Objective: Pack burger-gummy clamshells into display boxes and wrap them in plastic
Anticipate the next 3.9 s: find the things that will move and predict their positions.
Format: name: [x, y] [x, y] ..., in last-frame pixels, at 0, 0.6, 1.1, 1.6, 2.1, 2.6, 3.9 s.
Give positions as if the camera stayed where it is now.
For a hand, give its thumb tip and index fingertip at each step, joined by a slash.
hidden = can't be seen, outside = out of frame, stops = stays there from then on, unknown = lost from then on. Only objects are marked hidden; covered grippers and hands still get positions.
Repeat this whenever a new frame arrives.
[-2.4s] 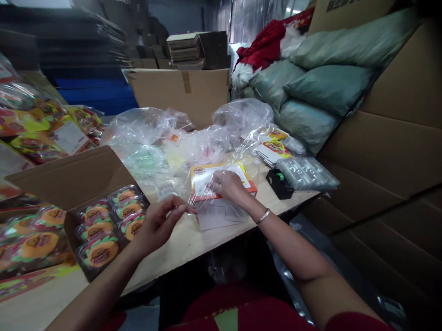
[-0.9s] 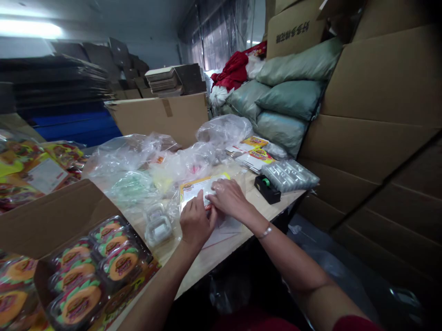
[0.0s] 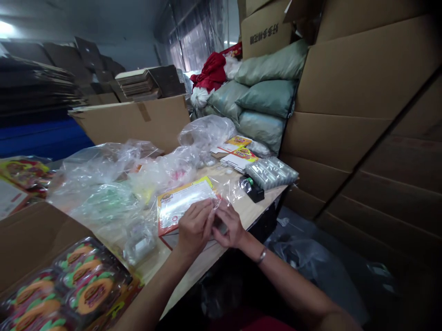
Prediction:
left hand: [212, 210]/[217, 206] [222, 232]/[223, 227] [233, 211]/[226, 200] [234, 212]/[225, 197] [233, 212]/[226, 194] [234, 217]/[227, 197] [145, 255]/[154, 259]
right hand: [208, 227]/[202, 211] [234, 209]/[235, 216] [234, 218]/[234, 220] [238, 208]/[239, 211] [224, 213]/[229, 221] [235, 220]/[229, 213] [202, 220]/[200, 211]

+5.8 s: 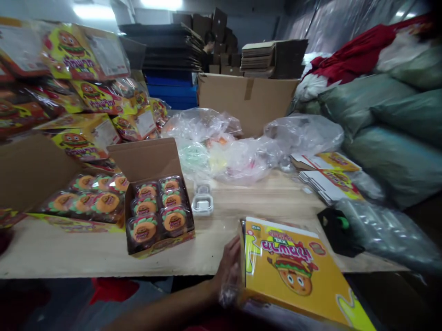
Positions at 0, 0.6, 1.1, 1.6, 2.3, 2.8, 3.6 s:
plastic-wrapped yellow display box: [297, 276] [298, 200] stops
yellow display box of burger gummies: [159, 213] [160, 212] [184, 229] [209, 219] [211, 221] stops
left hand: [239, 268]/[242, 241] [125, 215]/[112, 210] [154, 243]/[157, 230] [156, 159]/[173, 156] [199, 227]/[197, 218] [195, 231]/[198, 220] [203, 250]/[197, 216]

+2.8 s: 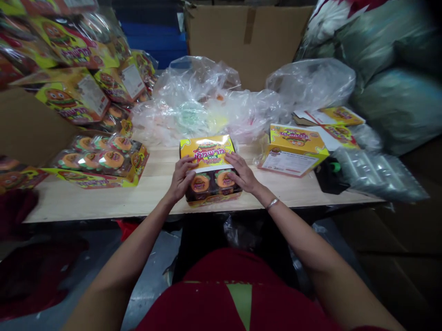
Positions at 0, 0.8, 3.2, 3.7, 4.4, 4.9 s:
clear plastic bag: hidden [233, 230] hidden [299, 224] [248, 232] [253, 215]
left hand: [195, 173]/[198, 166] [204, 188]/[197, 161] unknown
right hand: [228, 174]/[223, 158] [242, 241]/[242, 241] [251, 214]/[248, 222] [300, 217]/[297, 220] [297, 183]/[299, 189] [344, 180]/[339, 186]

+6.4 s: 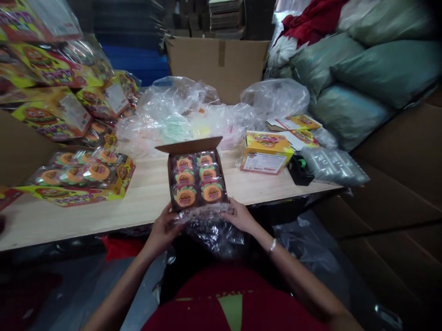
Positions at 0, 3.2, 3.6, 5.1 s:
yellow display box of burger gummies: [197, 181] [200, 197] [201, 200] [200, 196]
clear plastic bag: [211, 228] [200, 235] [199, 226] [203, 210]
left hand: [186, 222]/[186, 218] [171, 220]/[170, 220] [169, 198]/[169, 201] [170, 161]/[170, 166]
right hand: [221, 214]/[220, 200] [233, 189]/[235, 194] [228, 174]/[225, 177] [228, 188]/[228, 190]

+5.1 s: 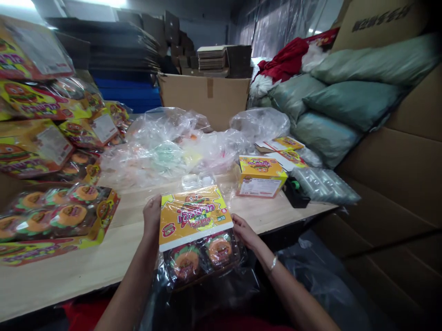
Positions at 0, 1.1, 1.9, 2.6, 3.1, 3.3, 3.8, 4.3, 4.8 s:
yellow display box of burger gummies: [198, 234] [198, 234] [201, 207] [193, 216] [189, 218] [175, 221] [185, 223] [190, 221] [192, 218]
clear plastic bag: [202, 253] [199, 250] [199, 210] [191, 218] [187, 223] [170, 211] [180, 202] [188, 209] [190, 203]
left hand: [163, 196]/[162, 202] [163, 231]/[163, 237] [160, 154]/[163, 165] [159, 172]/[154, 166] [159, 191]/[156, 199] [121, 148]/[118, 159] [153, 117]/[154, 122] [174, 231]/[139, 193] [189, 239]/[178, 204]
right hand: [228, 221]/[227, 222] [226, 219]/[225, 222] [234, 186]/[233, 191] unknown

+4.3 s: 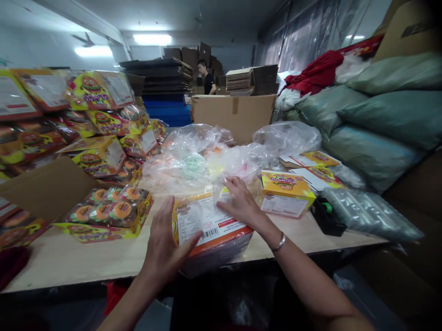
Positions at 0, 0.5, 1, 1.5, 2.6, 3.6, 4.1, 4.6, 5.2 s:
yellow display box of burger gummies: [213, 230] [215, 228] [207, 223] [207, 223] [207, 223] [207, 223] [207, 223] [207, 223] [206, 219]
clear plastic bag: [213, 219] [215, 213] [209, 197] [206, 196] [192, 202] [196, 205] [194, 200] [190, 204] [194, 208]
left hand: [200, 237]/[177, 200] [213, 246]/[205, 213] [154, 152]/[156, 160] [182, 179]/[165, 157] [142, 162]/[157, 162] [163, 168]/[166, 175] [155, 153]/[161, 156] [150, 152]/[155, 157] [154, 155]/[156, 161]
right hand: [219, 201]/[219, 185] [246, 170]/[241, 174] [254, 153]/[251, 159] [249, 157]/[245, 162] [162, 148]/[165, 154] [167, 148]/[170, 156] unknown

